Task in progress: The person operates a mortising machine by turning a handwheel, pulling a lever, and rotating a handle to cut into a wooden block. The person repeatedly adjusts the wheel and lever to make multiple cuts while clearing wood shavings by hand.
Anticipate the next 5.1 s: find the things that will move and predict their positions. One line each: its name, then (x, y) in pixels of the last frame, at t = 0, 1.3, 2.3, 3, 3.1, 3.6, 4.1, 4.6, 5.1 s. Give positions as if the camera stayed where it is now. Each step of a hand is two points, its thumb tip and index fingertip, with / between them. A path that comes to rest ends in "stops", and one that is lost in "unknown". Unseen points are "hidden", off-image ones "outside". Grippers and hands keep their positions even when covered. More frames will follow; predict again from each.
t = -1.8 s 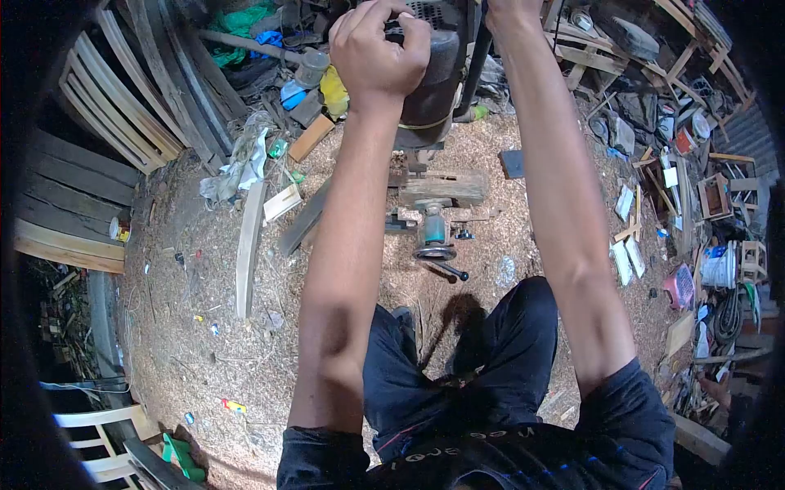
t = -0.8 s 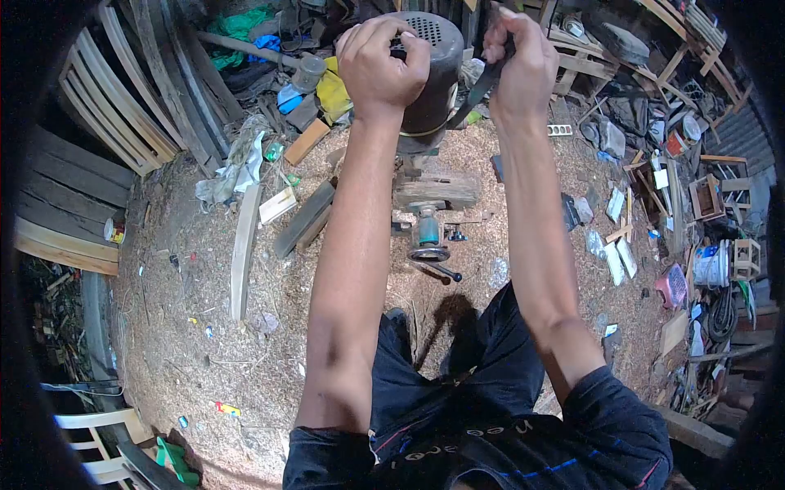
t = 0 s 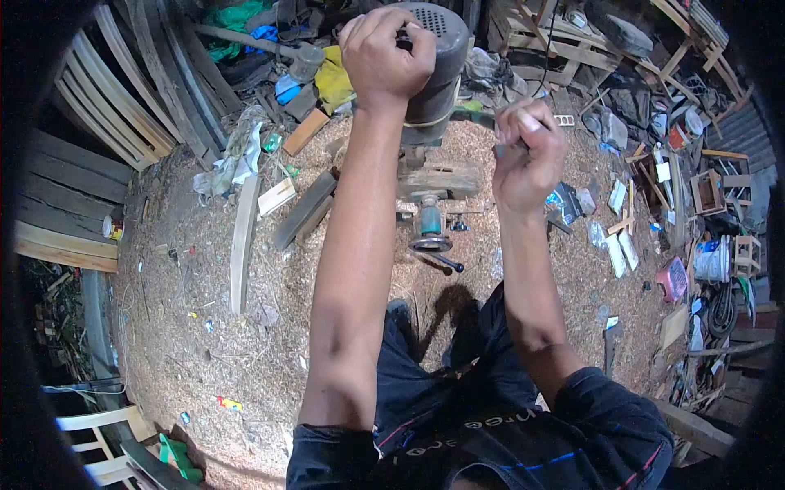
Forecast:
long green lever with black grip: (500, 125) (472, 24) (461, 28) (461, 28) (461, 28) (461, 28) (461, 28) (460, 12) (457, 19)
left hand: (410, 25)/(414, 22) (414, 5)/(412, 4) (382, 28)/(353, 8) (429, 278)/(418, 246) (429, 276)/(414, 247) (429, 282)/(415, 252) (428, 176)/(412, 144) outside outside
right hand: (528, 117)/(514, 130) outside (486, 57)/(488, 55) (441, 301)/(456, 271) (439, 301)/(454, 270) (438, 295)/(453, 266) (482, 186)/(510, 146) outside outside

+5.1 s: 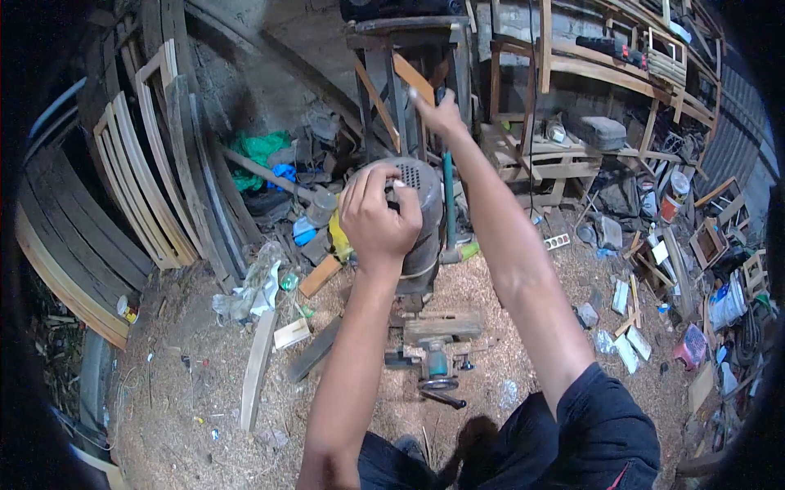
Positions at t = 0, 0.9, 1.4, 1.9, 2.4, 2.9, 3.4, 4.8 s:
long green lever with black grip: (448, 171) (458, 196) (460, 218) (465, 258) (466, 299) (461, 314) (468, 241) (448, 192)
left hand: (394, 184)/(393, 173) (404, 204)/(400, 199) (402, 207)/(402, 202) (406, 214)/(399, 209) (409, 220)/(401, 215) (413, 223)/(404, 216) (406, 206)/(401, 200) (382, 244)/(354, 217)
right hand: (412, 92)/(449, 90) (456, 108)/(447, 133) (472, 141)/(451, 157) (481, 225)/(470, 243) (478, 327)/(472, 334) (473, 361)/(470, 360) (471, 232)/(478, 201) (481, 239)/(488, 232)

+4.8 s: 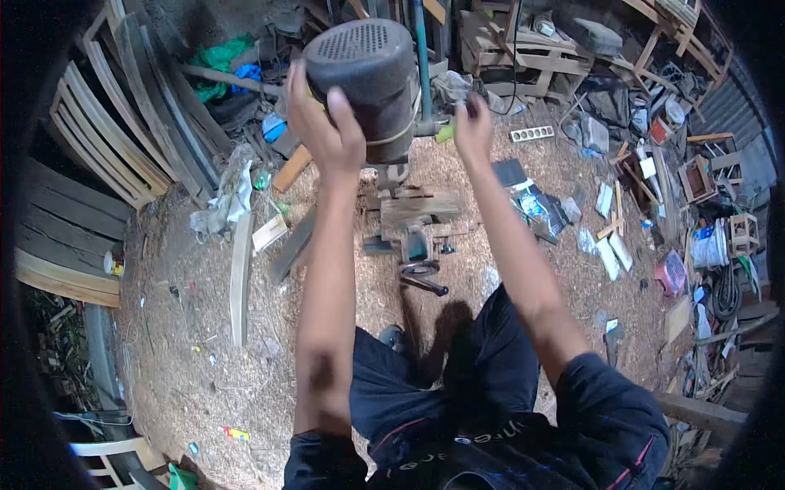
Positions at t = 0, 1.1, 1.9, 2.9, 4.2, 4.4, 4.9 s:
long green lever with black grip: (422, 55) (422, 55) (422, 55) (421, 36) (457, 190) (456, 177) (440, 182)
left hand: (343, 97)/(311, 74) (414, 293)/(397, 261) (350, 53)/(342, 34) outside (371, 80)/(369, 76) (367, 73)/(363, 70) (367, 76)/(367, 76)
right hand: (459, 106)/(467, 101) (443, 283)/(449, 290) (435, 66)/(444, 65) outside (466, 183)/(447, 203) (449, 163)/(437, 187) (450, 202)/(454, 222)

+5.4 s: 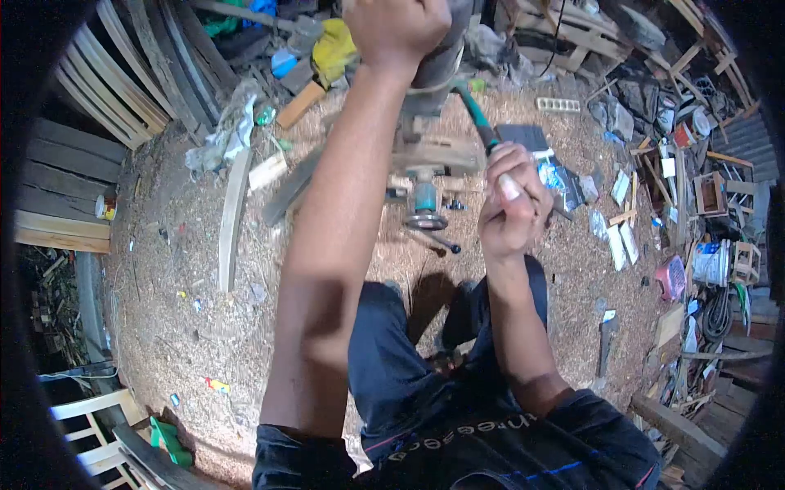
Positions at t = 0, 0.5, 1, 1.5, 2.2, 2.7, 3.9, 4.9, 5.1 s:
long green lever with black grip: (485, 130) (510, 40) outside outside (468, 17) (468, 17) outside (485, 12) (498, 64)
left hand: outside outside outside outside (422, 212)/(412, 195) (426, 234)/(411, 203) outside outside outside
right hand: (505, 186)/(501, 189) (522, 28)/(527, 4) outside outside (455, 227)/(466, 230) (444, 244)/(453, 251) outside outside (542, 6)/(516, 50)

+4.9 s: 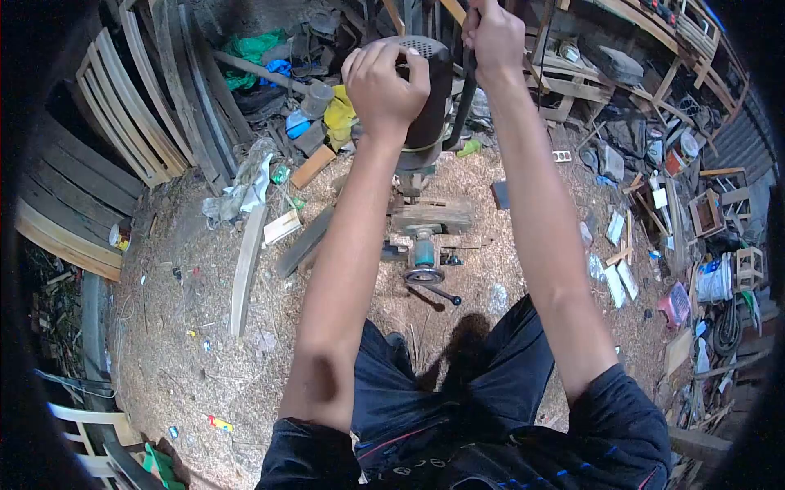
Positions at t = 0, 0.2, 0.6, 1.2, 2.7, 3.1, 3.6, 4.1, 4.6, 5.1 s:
long green lever with black grip: (469, 83) (478, 132) (479, 165) (470, 192) (472, 85) (460, 60) (458, 61) (457, 105) stops
left hand: (409, 45)/(402, 48) (409, 62)/(404, 63) (409, 69)/(404, 70) (409, 76)/(408, 77) (394, 90)/(387, 64) (382, 49)/(381, 38) (355, 122)/(344, 102) (423, 298)/(412, 268) (417, 309)/(411, 275) unknown
right hand: outside/(470, 22) (491, 91)/(477, 127) (427, 135)/(468, 195) (467, 217)/(483, 249) (474, 61)/(489, 40) (458, 31)/(468, 35) (466, 66)/(474, 64) (449, 299)/(462, 296) (443, 297)/(454, 300) (439, 297)/(449, 298)

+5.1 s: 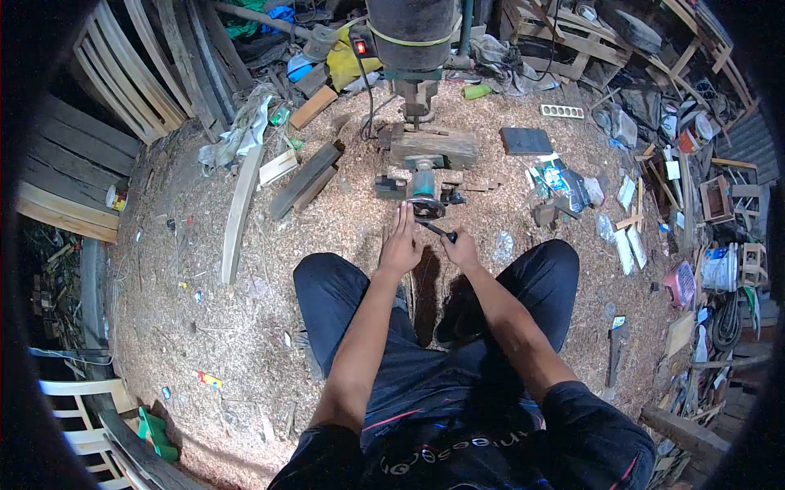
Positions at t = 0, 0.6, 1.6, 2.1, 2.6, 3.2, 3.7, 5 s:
long green lever with black grip: (466, 27) (466, 27) outside (493, 83) (477, 121) (475, 110) (483, 133) (479, 114)
right hand: (441, 236)/(453, 239) (484, 73)/(490, 72) outside (512, 41)/(497, 80) (496, 147)/(480, 160) (461, 134)/(476, 126) (470, 157)/(472, 148) (469, 119)/(469, 118)

